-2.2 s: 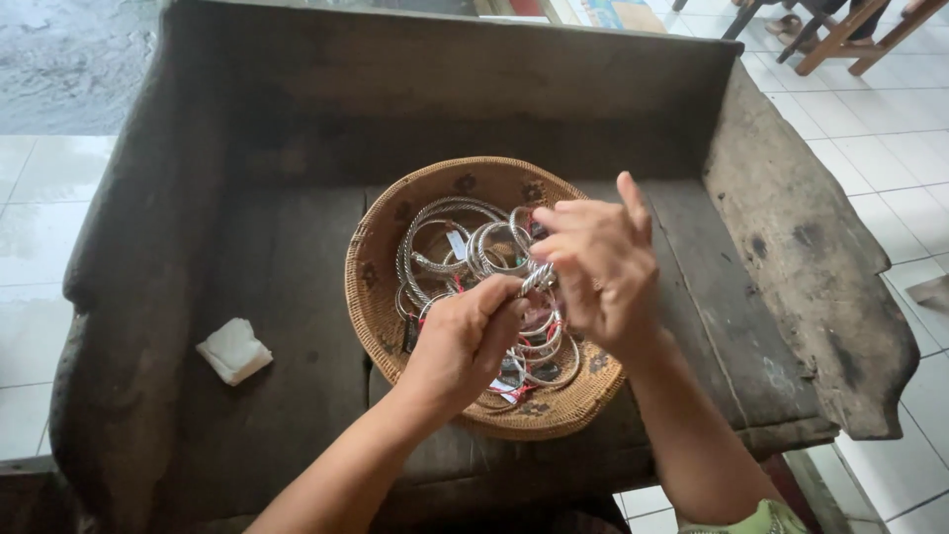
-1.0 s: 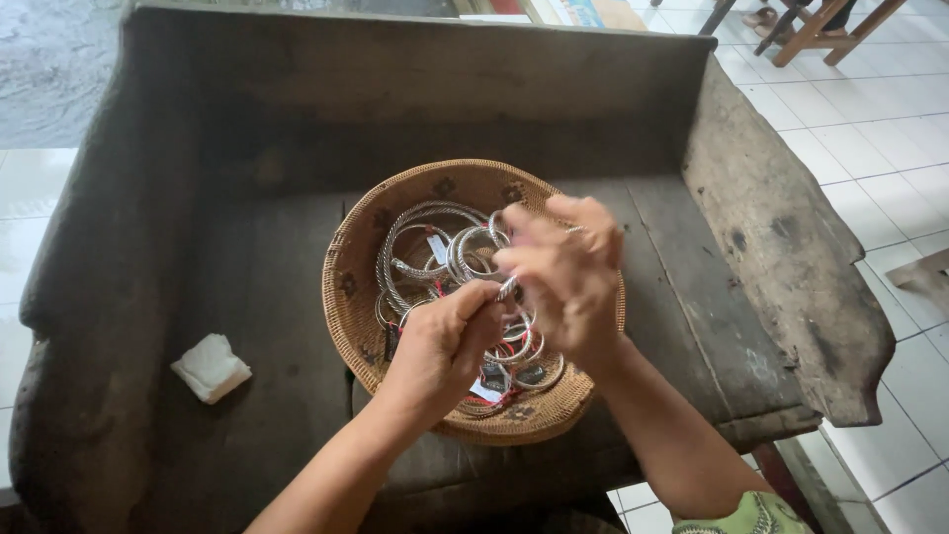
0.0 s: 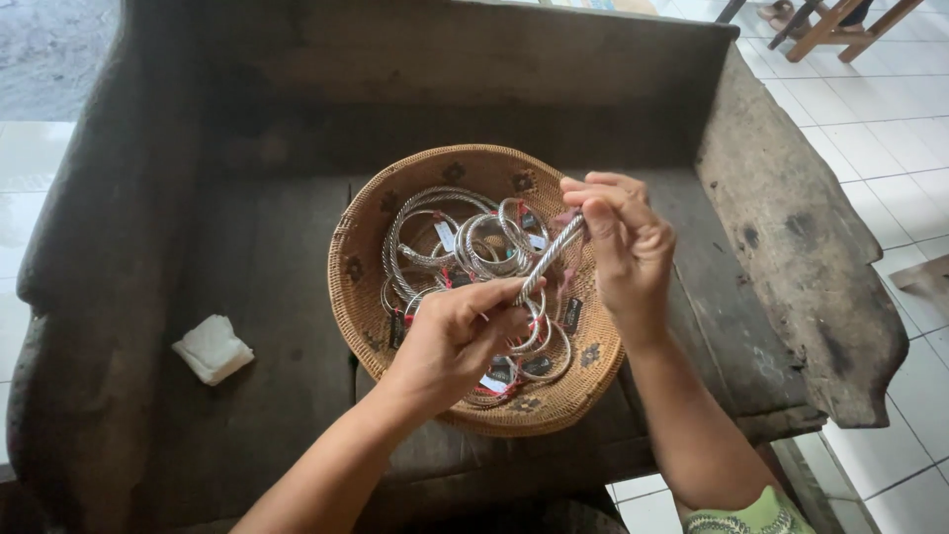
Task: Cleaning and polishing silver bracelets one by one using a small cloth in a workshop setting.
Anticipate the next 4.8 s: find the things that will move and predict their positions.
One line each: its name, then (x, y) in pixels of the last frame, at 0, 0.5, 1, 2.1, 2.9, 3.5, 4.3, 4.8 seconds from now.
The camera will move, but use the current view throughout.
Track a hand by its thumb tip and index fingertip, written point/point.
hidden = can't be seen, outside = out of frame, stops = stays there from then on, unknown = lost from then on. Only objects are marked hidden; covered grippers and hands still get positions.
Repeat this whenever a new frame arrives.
large twisted silver open bangle: (550, 255) (548, 254) (581, 260) (541, 246) (523, 269) (531, 263) (558, 245) (548, 239)
small purple polishing cloth: (571, 225) (564, 228) (633, 206) (564, 207) (547, 224) (535, 235) (601, 214) (574, 201)
left hand: (524, 315)/(541, 286) (525, 313)/(543, 293) (525, 318)/(539, 285) (510, 299)/(533, 293) (509, 297)/(529, 294) (511, 295)/(532, 293) (511, 297)/(540, 260) (513, 307)/(535, 297)
right hand: (588, 206)/(562, 207) (586, 199)/(556, 213) (668, 172)/(636, 176) (597, 206)/(566, 191) (530, 264)/(522, 243) (556, 241)/(535, 226) (633, 197)/(603, 190) (609, 191)/(571, 185)

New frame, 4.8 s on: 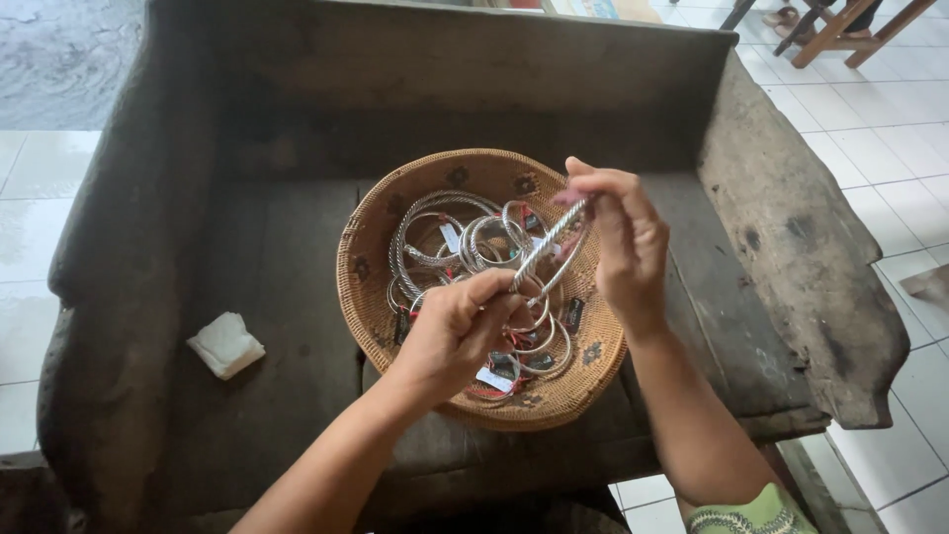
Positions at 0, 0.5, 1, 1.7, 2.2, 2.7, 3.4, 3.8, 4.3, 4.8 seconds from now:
large twisted silver open bangle: (549, 239) (536, 239) (541, 254) (522, 275) (510, 279) (564, 262) (485, 323) (496, 301) (566, 263) (508, 289)
small purple polishing cloth: (574, 202) (559, 210) (568, 230) hidden hidden (610, 210) (545, 232) (589, 220) (582, 218) (575, 216)
left hand: (515, 305)/(537, 296) (511, 298)/(532, 296) (519, 299)/(540, 294) (513, 298)/(530, 300) (513, 293)/(532, 298) (494, 268)/(502, 212) (413, 248)/(457, 238) (524, 371)/(499, 405) (569, 242)/(470, 138) (494, 265)/(516, 269)
right hand: (607, 192)/(571, 186) (583, 192)/(548, 188) (591, 209)/(552, 223) (549, 253)/(517, 259) (547, 242)/(518, 231) (624, 189)/(597, 186) (565, 206)/(542, 198) (600, 196)/(579, 198) (683, 174)/(663, 167) (605, 191)/(584, 182)

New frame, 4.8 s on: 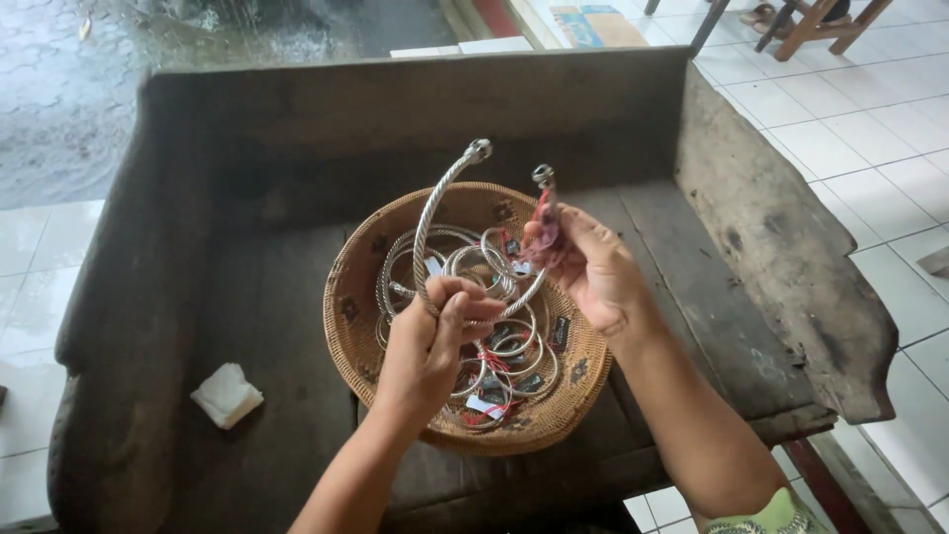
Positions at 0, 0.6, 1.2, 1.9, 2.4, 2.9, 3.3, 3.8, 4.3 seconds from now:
large twisted silver open bangle: (482, 317) (501, 334) (525, 282) (500, 318) (499, 321) (498, 317) (491, 318) (476, 294) (482, 295)
small purple polishing cloth: (543, 240) (594, 204) (572, 235) (557, 250) (605, 204) (542, 244) (561, 223) (490, 290) (500, 281)
left hand: (462, 297)/(485, 298) (455, 300)/(476, 312) (518, 347)/(516, 348) (456, 298)/(462, 289) (448, 293)/(460, 295) (456, 298)/(468, 300) (444, 291)/(459, 293) (471, 305)/(479, 294) (473, 312)/(481, 299)
right hand: (567, 214)/(547, 207) (618, 196)/(603, 185) (580, 206)/(565, 230) (542, 252)/(520, 261) (612, 198)/(606, 176) (531, 246)/(521, 240) (566, 211)/(545, 208) (503, 291)/(484, 264) (521, 274)/(495, 256)

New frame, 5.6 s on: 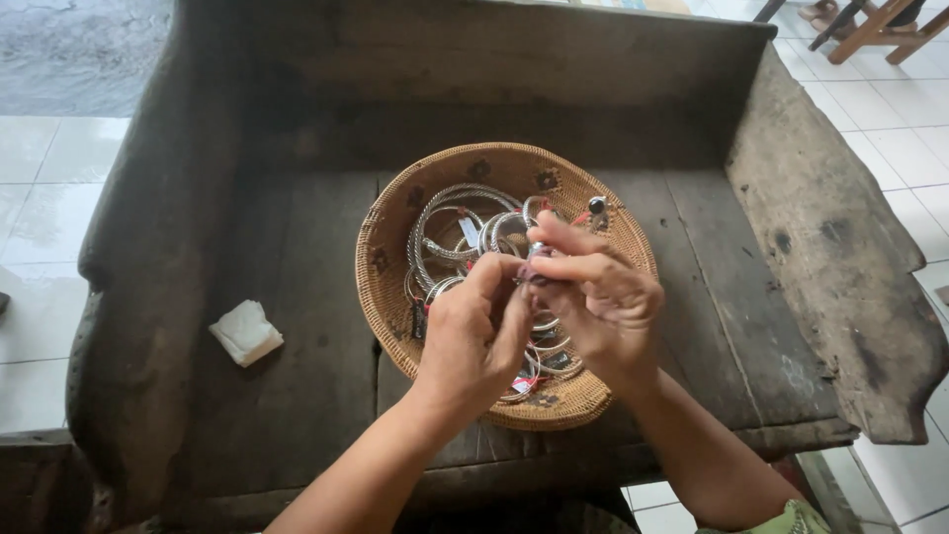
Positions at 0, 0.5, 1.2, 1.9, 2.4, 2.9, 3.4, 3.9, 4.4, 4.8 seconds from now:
large twisted silver open bangle: (528, 274) (546, 268) (552, 274) (532, 258) (553, 283) (535, 260) (537, 264) (538, 273) (534, 265) (556, 276)
small purple polishing cloth: (535, 268) (573, 246) (581, 260) (549, 263) (547, 250) (551, 260) (552, 256) (557, 273) (554, 274) (546, 243)
left hand: (524, 290)/(538, 286) (534, 297)/(541, 294) (546, 304)/(546, 298) (523, 286)/(532, 285) (548, 312)/(546, 303) (527, 287)/(538, 285) (527, 291)/(542, 293) (518, 279)/(543, 280) (509, 273)/(538, 274) (542, 291)/(552, 290)
right hand: (527, 288)/(531, 267) (584, 241)/(574, 232) (603, 249)/(591, 240) (550, 255)/(547, 246) (555, 244)/(548, 246) (563, 249)/(558, 247) (556, 254)/(551, 246) (573, 265)/(565, 265) (573, 261)/(560, 269) (563, 235)/(550, 238)

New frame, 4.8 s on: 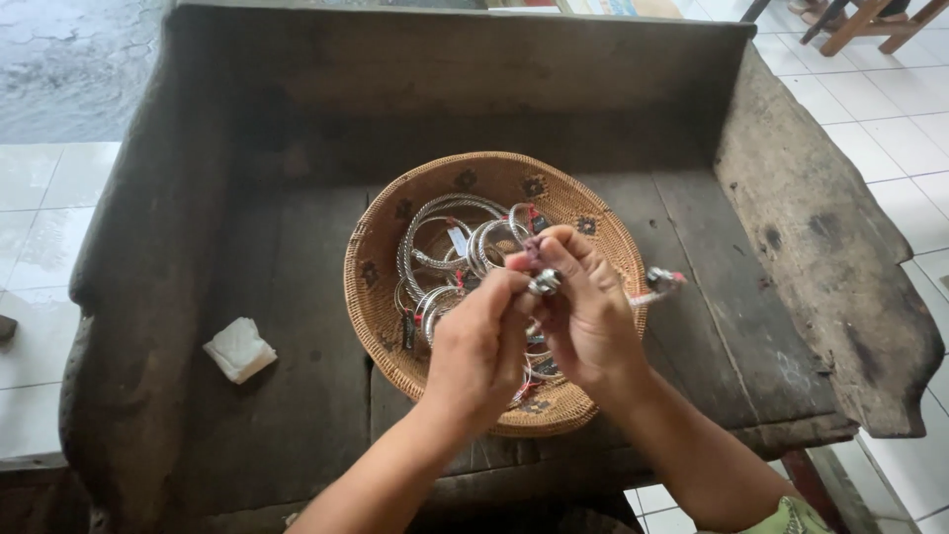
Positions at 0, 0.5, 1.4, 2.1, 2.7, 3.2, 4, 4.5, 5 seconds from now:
large twisted silver open bangle: (544, 283) (551, 326) (642, 426) (655, 439) (661, 436) (669, 441) (643, 408) (642, 402) (671, 465)
small purple polishing cloth: (534, 251) (699, 269) (547, 296) (548, 292) (554, 291) (552, 285) (559, 264) (540, 260) (532, 261)
left hand: (529, 299)/(539, 297) (440, 244)/(451, 259) (495, 274)/(519, 295) (504, 274)/(526, 296) (508, 283)/(531, 305) (507, 274)/(529, 299) (498, 262)/(511, 278) (487, 261)/(502, 277) (517, 270)/(519, 301)
right hand: (550, 243)/(539, 246) (772, 250)/(724, 278) (518, 274)/(524, 265) (515, 273)/(520, 264) (524, 278)/(534, 267) (523, 273)/(529, 249) (517, 258)/(524, 235) (538, 247)/(540, 236) (523, 268)/(539, 257)

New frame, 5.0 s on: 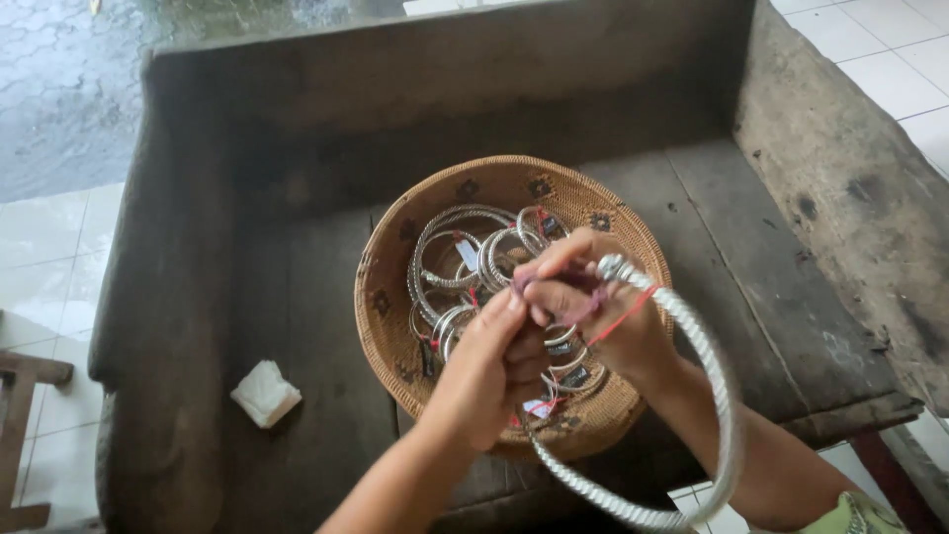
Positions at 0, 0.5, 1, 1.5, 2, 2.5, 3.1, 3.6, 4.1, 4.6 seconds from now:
large twisted silver open bangle: (712, 497) (606, 440) (500, 394) (392, 386) (563, 450) (568, 451) (342, 408) (609, 452) (735, 465) (386, 381)
small purple polishing cloth: (537, 285) (536, 290) (579, 299) (565, 257) (518, 295) (523, 300) (557, 317) (531, 296) (563, 305) (575, 282)
left hand: (523, 293)/(530, 324) (525, 305)/(531, 327) (535, 309)/(551, 310) (531, 306)/(535, 324) (525, 310)/(549, 307) (529, 311)/(555, 301) (548, 325)/(554, 351) (529, 309)/(556, 307) (536, 321)/(550, 336) (537, 328)/(555, 320)
right hand: (528, 293)/(544, 280) (543, 298)/(539, 276) (534, 300)/(537, 286) (565, 255)/(566, 245) (514, 308)/(520, 294) (524, 317)/(529, 286) (559, 333)/(546, 304) (524, 308)/(524, 282) (536, 320)/(534, 294) (541, 295)/(537, 283)

